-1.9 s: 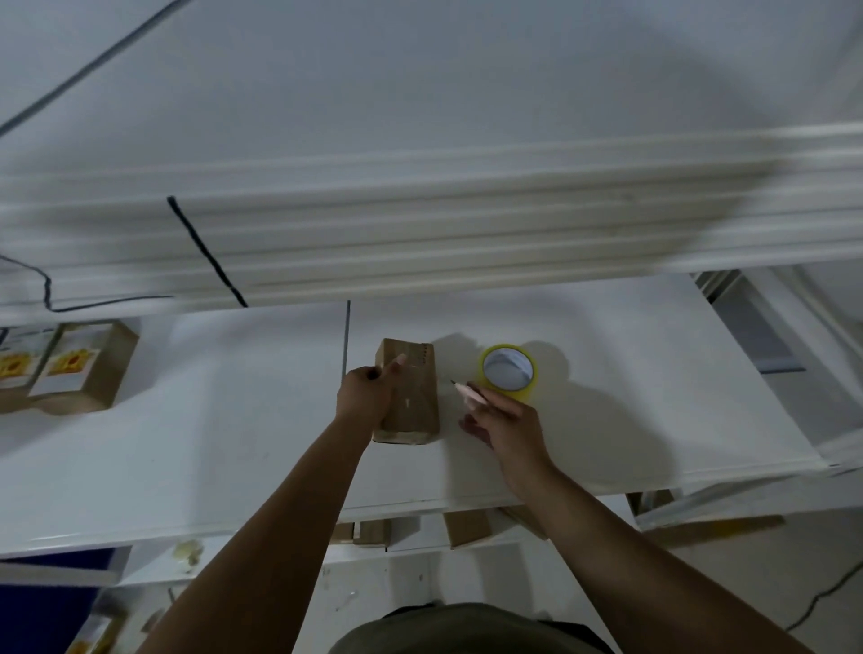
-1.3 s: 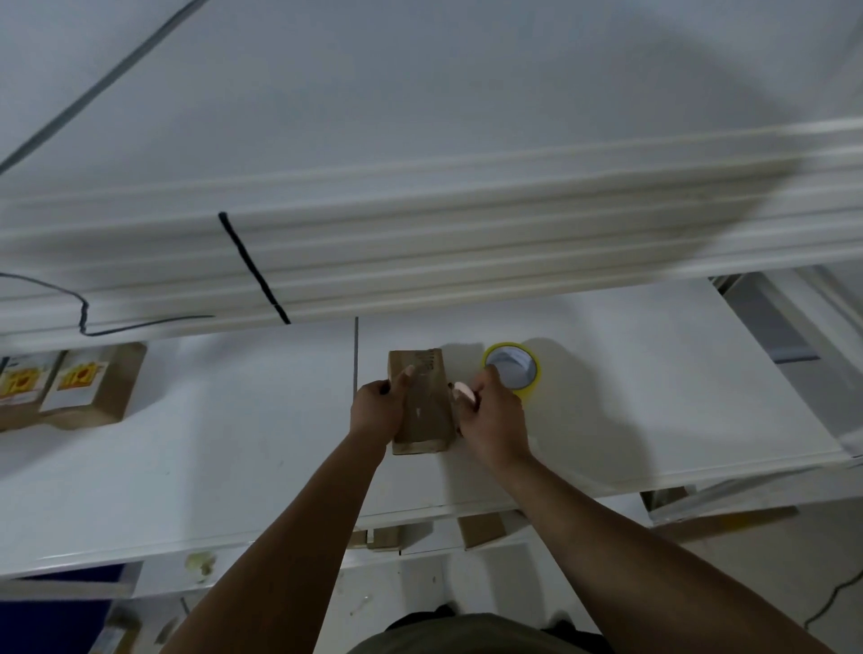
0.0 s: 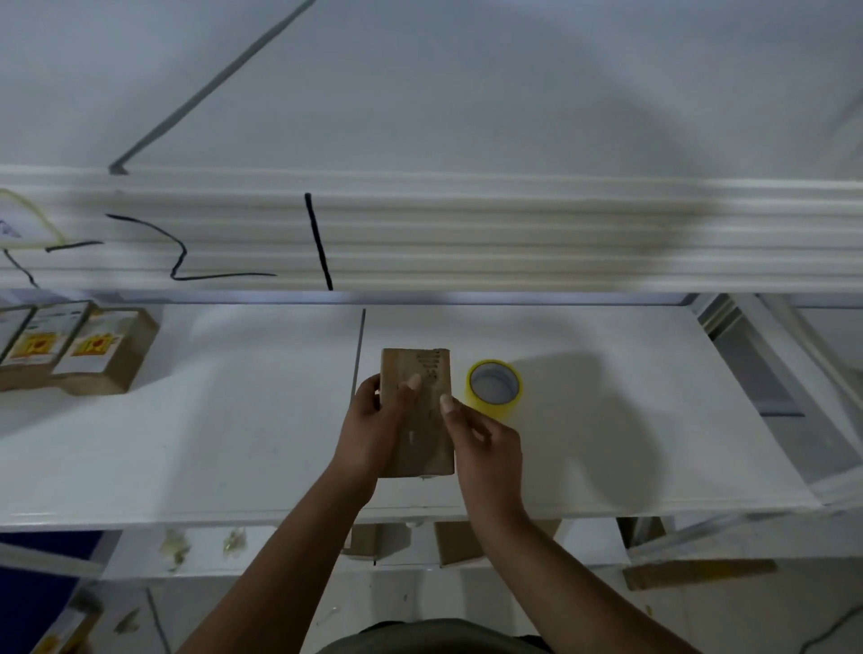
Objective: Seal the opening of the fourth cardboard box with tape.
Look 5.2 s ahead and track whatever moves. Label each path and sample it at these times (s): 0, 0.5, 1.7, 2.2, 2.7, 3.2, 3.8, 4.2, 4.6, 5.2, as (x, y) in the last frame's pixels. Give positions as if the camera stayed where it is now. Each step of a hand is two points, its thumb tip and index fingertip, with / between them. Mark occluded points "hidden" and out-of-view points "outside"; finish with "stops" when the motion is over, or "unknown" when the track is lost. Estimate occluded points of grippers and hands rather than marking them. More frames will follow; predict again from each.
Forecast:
taped brown cardboard box: (417, 411) (441, 423) (432, 400) (432, 400) (432, 400) (432, 400) (432, 400) (432, 400) (410, 400) (415, 422)
yellow tape roll: (494, 387) (494, 387) (492, 385) (495, 385) (495, 390) (509, 379) (511, 437) (485, 466) (477, 470) (478, 483)
left hand: (411, 375)/(410, 377) (423, 380)/(437, 385) (469, 405)/(458, 395) (462, 398)/(451, 407) (450, 400)/(455, 406) (459, 381)/(467, 375) (390, 370)/(400, 372) (393, 389)/(400, 387) (389, 380)/(395, 408) (428, 394)/(415, 411)
right hand: (444, 399)/(439, 393) (449, 409)/(461, 381) (490, 421)/(489, 401) (480, 438)/(492, 402) (476, 433)/(485, 398) (513, 413)/(519, 393) (460, 393)/(512, 415) (437, 412)/(475, 429) (433, 419)/(467, 432) (440, 434)/(467, 449)

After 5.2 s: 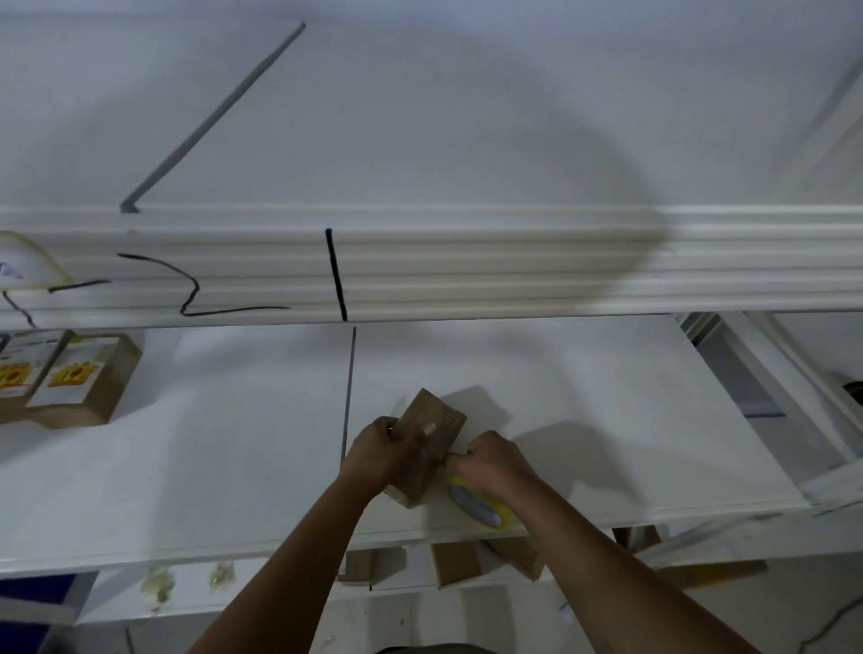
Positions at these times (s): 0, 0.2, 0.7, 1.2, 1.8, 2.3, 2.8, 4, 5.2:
taped brown cardboard box: (423, 446) (422, 453) (430, 404) (387, 390) (397, 394) (425, 387) (415, 363) (451, 378) (456, 379)
yellow tape roll: (480, 502) (482, 503) (489, 423) (485, 410) (499, 412) (523, 439) (502, 395) (532, 401) (535, 408)
left hand: (425, 412)/(412, 430) (396, 404)/(404, 431) (363, 373)/(390, 376) (339, 356)/(357, 358) (438, 407)/(418, 379) (429, 391)/(466, 405) (421, 364)/(437, 363) (395, 371)/(429, 369) (399, 376)/(426, 381)
right hand: (439, 453)/(465, 467) (433, 449)/(471, 472) (447, 394)/(503, 418) (490, 390)/(519, 422) (486, 399)/(535, 424) (483, 414)/(551, 440) (484, 393)/(520, 415) (505, 380)/(552, 412) (498, 370)/(557, 397)

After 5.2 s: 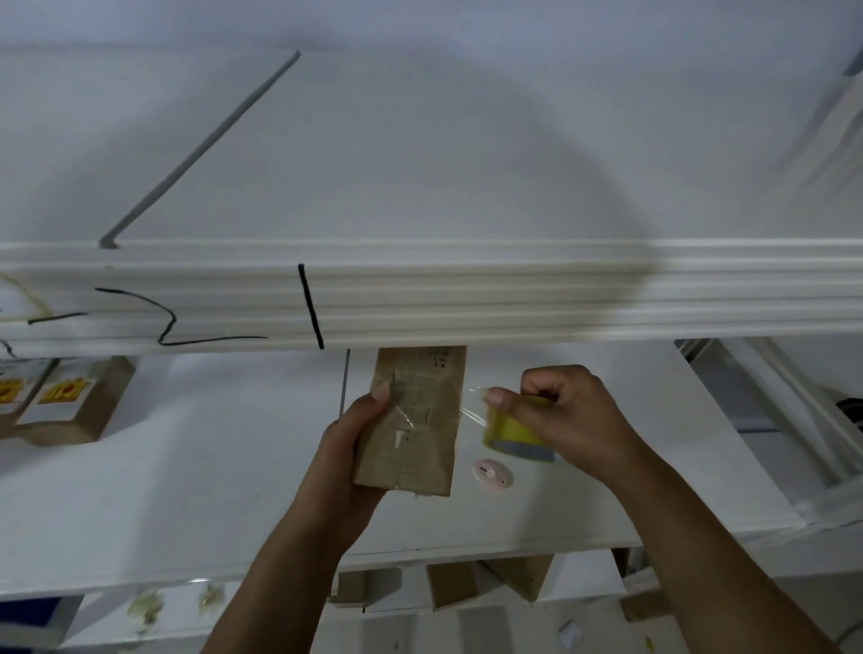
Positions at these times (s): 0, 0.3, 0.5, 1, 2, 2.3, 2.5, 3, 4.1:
taped brown cardboard box: (413, 419) (405, 416) (378, 431) (406, 444) (405, 443) (403, 441) (401, 445) (391, 446) (416, 451)
yellow tape roll: (522, 429) (479, 418) (476, 438) (512, 418) (504, 416) stops
small pink box cutter: (492, 473) (492, 473) (492, 473) (492, 473) (459, 424) (452, 468) (456, 473) stops
left hand: (387, 396)/(415, 400) (375, 394)/(410, 399) (354, 408)/(374, 417) (390, 425)/(391, 449) (390, 423)/(384, 440) (385, 424)/(379, 441) (385, 425)/(386, 445) (361, 434)/(366, 446) (382, 446)/(404, 450)
right hand: (485, 390)/(545, 417) (454, 387)/(488, 419) (462, 424)/(487, 443) (484, 441)/(507, 431) (447, 421)/(456, 441) (449, 466)/(459, 473) (452, 467)/(470, 473) (458, 441)/(451, 425) (465, 430)/(458, 448)

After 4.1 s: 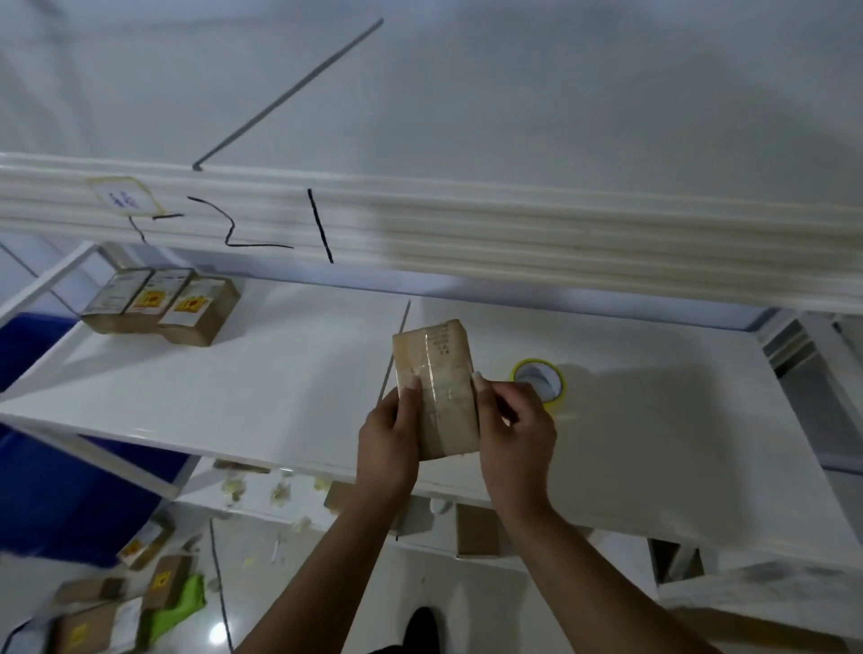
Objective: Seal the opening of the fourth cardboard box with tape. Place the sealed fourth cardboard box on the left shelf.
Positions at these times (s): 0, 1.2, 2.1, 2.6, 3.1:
taped brown cardboard box: (437, 390) (188, 404) (207, 319) (221, 305) (230, 308)
left hand: (407, 379)/(429, 390) (121, 391)/(184, 398) (172, 331)/(188, 330) (201, 323)/(212, 325) (214, 344)/(220, 344)
right hand: (482, 379)/(474, 395) (240, 404)/(232, 422) (190, 351)/(228, 316) (215, 324)/(233, 308) (224, 333)/(249, 311)

